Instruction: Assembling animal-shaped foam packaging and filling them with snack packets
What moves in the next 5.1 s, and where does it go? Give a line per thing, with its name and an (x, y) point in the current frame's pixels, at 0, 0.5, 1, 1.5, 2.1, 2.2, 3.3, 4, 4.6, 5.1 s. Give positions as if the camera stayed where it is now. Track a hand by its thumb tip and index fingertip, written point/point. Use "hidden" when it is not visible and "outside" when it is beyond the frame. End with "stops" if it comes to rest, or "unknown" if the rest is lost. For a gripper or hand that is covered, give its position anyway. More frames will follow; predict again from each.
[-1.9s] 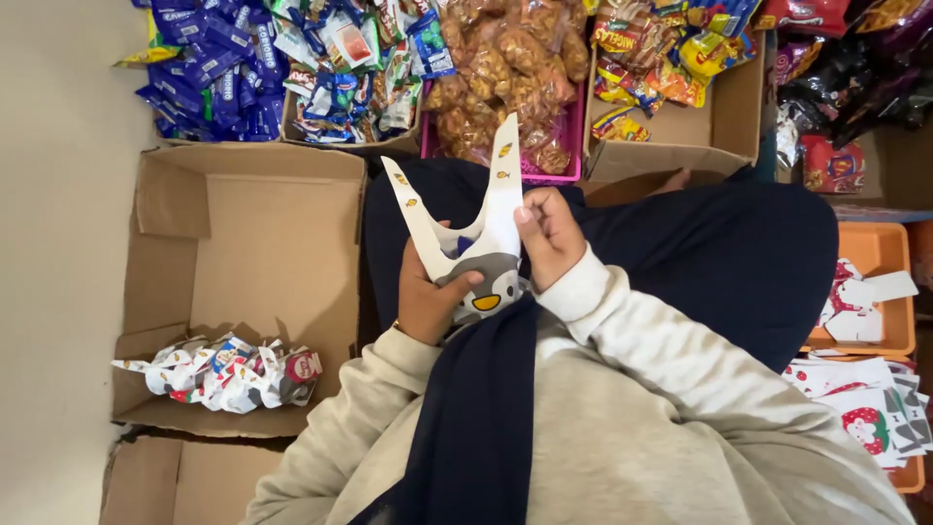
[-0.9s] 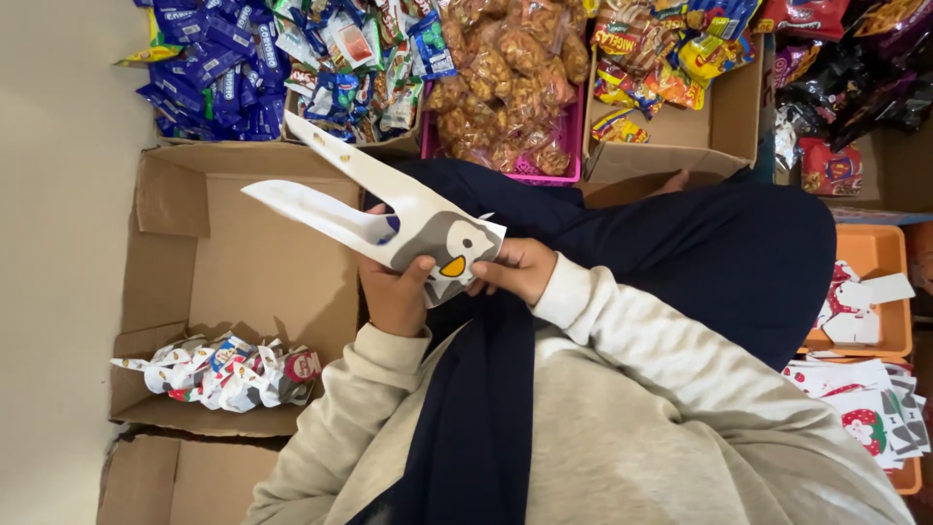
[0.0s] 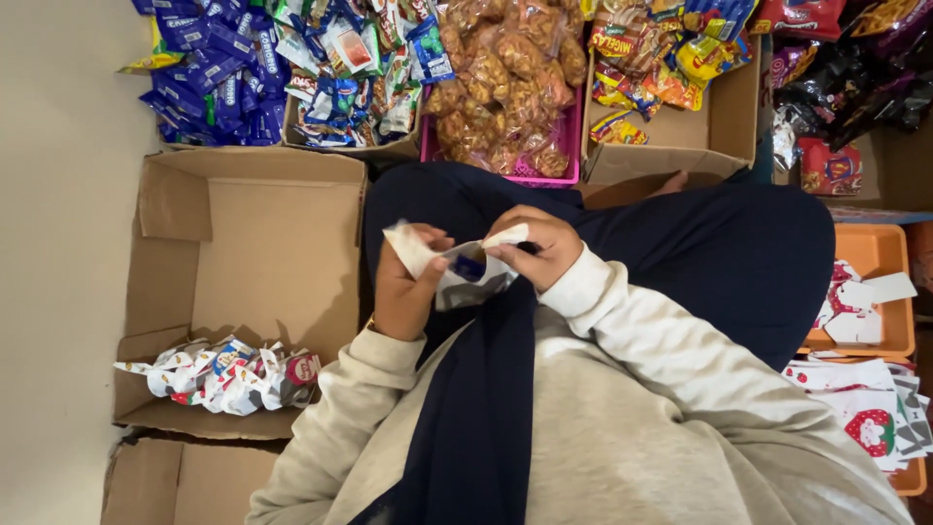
penguin-print treat bag with long ears: (466, 273) (467, 268) (486, 270) (485, 286) (497, 280) (499, 279) (501, 288) (519, 264) (553, 279) (559, 277)
small red gift tag: hidden hidden hidden hidden hidden hidden hidden hidden (816, 269) (797, 216)
left hand: (444, 259)/(431, 242) (427, 252)/(434, 244) (467, 267)/(474, 258) (433, 241)/(468, 254) (459, 249)/(459, 225) (470, 261)/(469, 253) (451, 258)/(474, 257) (472, 227)/(487, 229) (512, 235)/(531, 245) (533, 246)/(553, 255)
right hand: (487, 253)/(488, 246) (501, 239)/(505, 242) (530, 235)/(532, 216) (508, 233)/(505, 243) (530, 211)/(519, 229) (531, 212)/(522, 215) outside (754, 283)/(775, 277) (852, 252)/(845, 243) (804, 196)/(809, 185)

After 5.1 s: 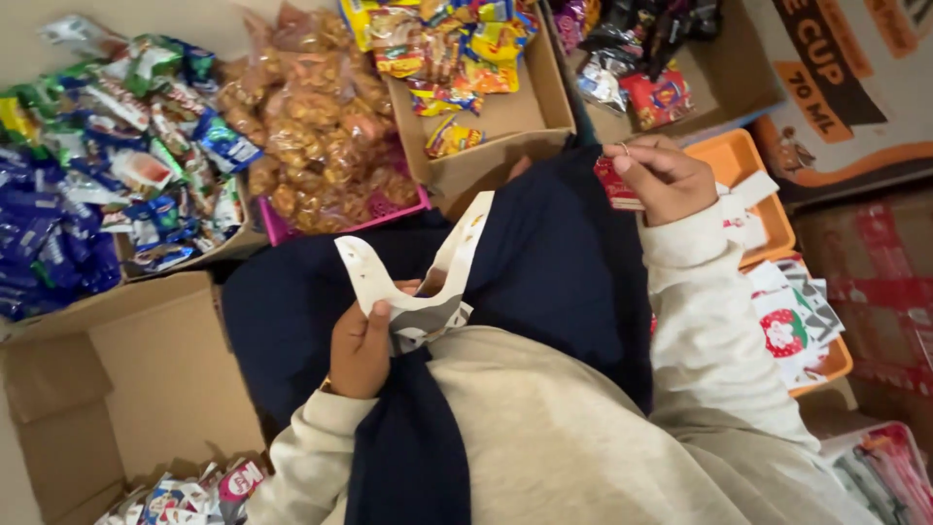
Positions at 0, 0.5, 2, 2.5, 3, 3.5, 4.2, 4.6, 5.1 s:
penguin-print treat bag with long ears: (426, 315) (422, 317) (427, 315) (431, 321) (422, 323) stops
small red gift tag: (618, 182) (548, 205) (509, 253) (468, 256) (463, 289) hidden hidden hidden hidden
left hand: (386, 297)/(416, 294) (388, 299)/(418, 294) (401, 312)/(417, 300) (397, 314)/(423, 307) (370, 307)/(408, 300) (366, 309)/(404, 302) (375, 303)/(411, 296) (371, 293)/(407, 289) (366, 289)/(396, 278)
right hand: (616, 162)/(617, 151) (545, 189)/(554, 177) (517, 264)/(511, 252) (487, 289)/(483, 233) (469, 291)/(462, 228) (463, 324)/(463, 302) (444, 307)/(428, 278) (438, 294)/(428, 231) (434, 297)/(434, 238)

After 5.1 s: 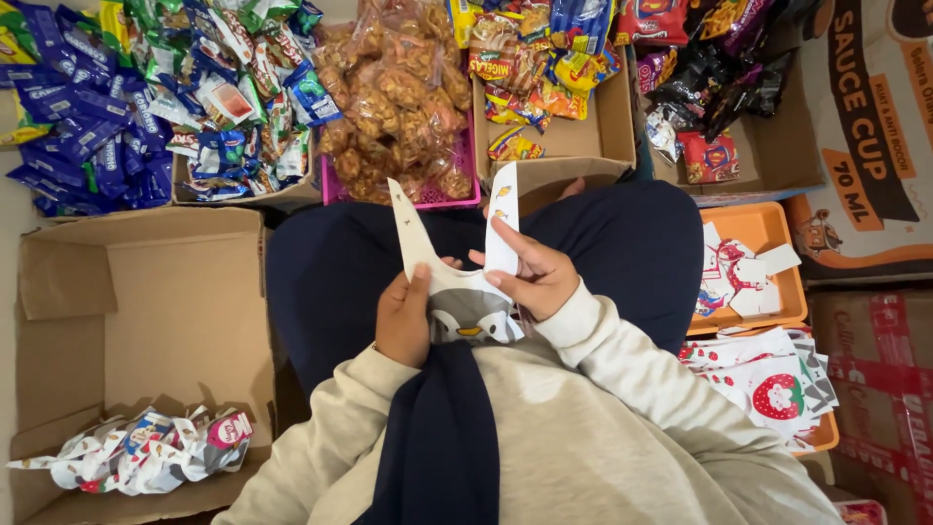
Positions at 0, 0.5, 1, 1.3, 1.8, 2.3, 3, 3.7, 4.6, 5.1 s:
penguin-print treat bag with long ears: (468, 311) (470, 310) (467, 306) (472, 306) (478, 304) (474, 308) (465, 308) (468, 318) (449, 288) (494, 310)
left hand: (421, 262)/(447, 258) (423, 264)/(439, 255) (417, 264)/(423, 252) (424, 270)/(440, 267) (447, 320)/(475, 314) (443, 289)/(438, 262) (441, 287)/(436, 232) (455, 279)/(456, 268) (474, 304)/(461, 278) (478, 305)/(492, 284)
right hand: (485, 282)/(497, 226) (490, 271)/(500, 222) (492, 259)/(488, 247) (497, 253)/(494, 226) (476, 306)/(481, 289) (500, 281)/(486, 281) (489, 283)/(475, 289) (494, 299)/(483, 299) (477, 315)/(471, 311) (506, 277)/(520, 242)

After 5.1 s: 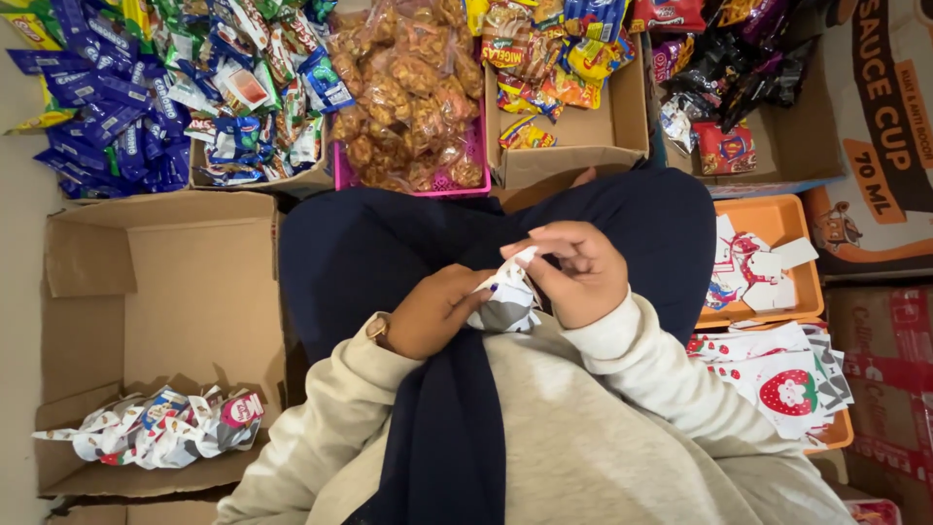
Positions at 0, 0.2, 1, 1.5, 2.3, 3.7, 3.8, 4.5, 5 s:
penguin-print treat bag with long ears: (504, 299) (498, 297) (447, 268) (471, 296) (238, 412) (254, 420) stops
small red gift tag: hidden hidden (474, 292) (492, 311) (268, 386) hidden hidden hidden hidden
strawberry-print treat bag with long ears: (786, 391) (786, 391) (786, 391) (786, 391) (786, 391) (786, 391) (786, 391) (786, 391) (744, 399)
left hand: (488, 295)/(502, 274) (505, 310)/(505, 268) (429, 249)/(445, 237) (453, 291)/(453, 258) (230, 395)/(230, 386) (193, 374)/(165, 367) (211, 354)/(194, 353) (311, 266)/(291, 271) (307, 242)/(283, 253)
right hand: (517, 266)/(532, 231) (505, 270)/(517, 233) (490, 300)/(484, 255) (494, 341)/(478, 276) (542, 214)/(537, 183) (611, 178)/(611, 144) (643, 181)/(646, 147) (851, 281)/(858, 261) (736, 396)/(752, 389)

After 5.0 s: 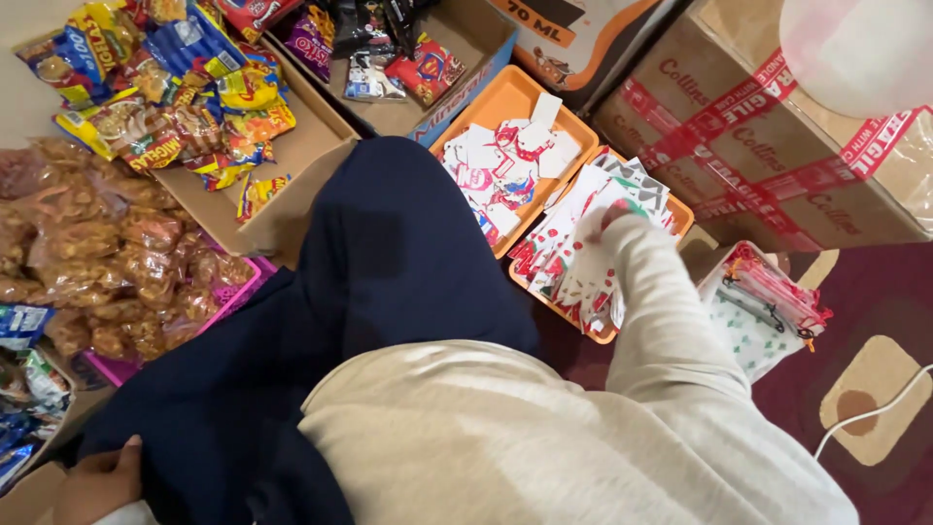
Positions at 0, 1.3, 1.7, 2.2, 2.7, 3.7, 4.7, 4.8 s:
strawberry-print treat bag with long ears: (598, 241) (500, 162) (319, 296) (268, 375) (273, 389) (257, 355) (236, 370) (242, 369)
left hand: (134, 440)/(123, 467) (174, 395)/(125, 383) (270, 358)/(159, 311) (224, 382)/(211, 356) (226, 381)/(198, 407) (200, 388)/(163, 372) (180, 403)/(163, 394) (176, 404)/(165, 398)
right hand: (597, 239)/(604, 224) (509, 123)/(518, 99) (292, 284)/(284, 243) (244, 401)/(211, 342) (223, 383)/(194, 314) (264, 322)/(257, 304) (233, 346)/(215, 342) (235, 346)/(213, 345)

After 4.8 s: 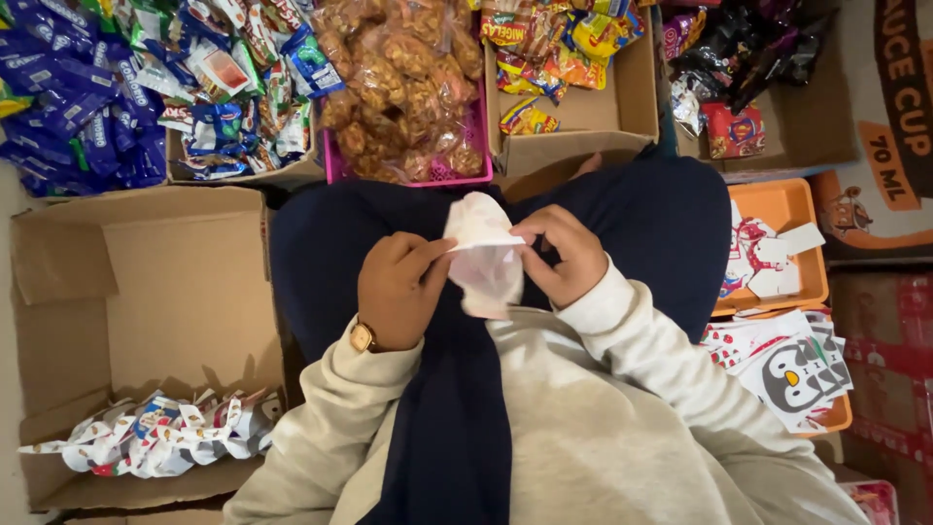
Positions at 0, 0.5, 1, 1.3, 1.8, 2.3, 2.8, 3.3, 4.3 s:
strawberry-print treat bag with long ears: (484, 260) (466, 263) (421, 255) (415, 241) (403, 242) (407, 255) (413, 274) (415, 285) (410, 297)
brown snack in clear packet: (465, 160) (465, 160) (465, 160) (465, 160) (458, 166) (448, 148) (452, 209) (427, 293) (413, 298)
left hand: (450, 250)/(453, 241) (444, 255)/(435, 235) (393, 246)/(414, 225) (381, 239)/(402, 214) (372, 241)/(390, 205) (374, 251)/(391, 213) (379, 274)/(396, 234) (382, 295)/(409, 254) (375, 290)/(399, 256)
right hand: (517, 243)/(510, 231) (489, 235)/(479, 231) (458, 286)/(444, 279) (474, 173)/(470, 162) (455, 175)/(459, 161) (445, 144)/(442, 136) (466, 216)/(459, 174) (435, 300)/(438, 286) (428, 315)/(418, 306)

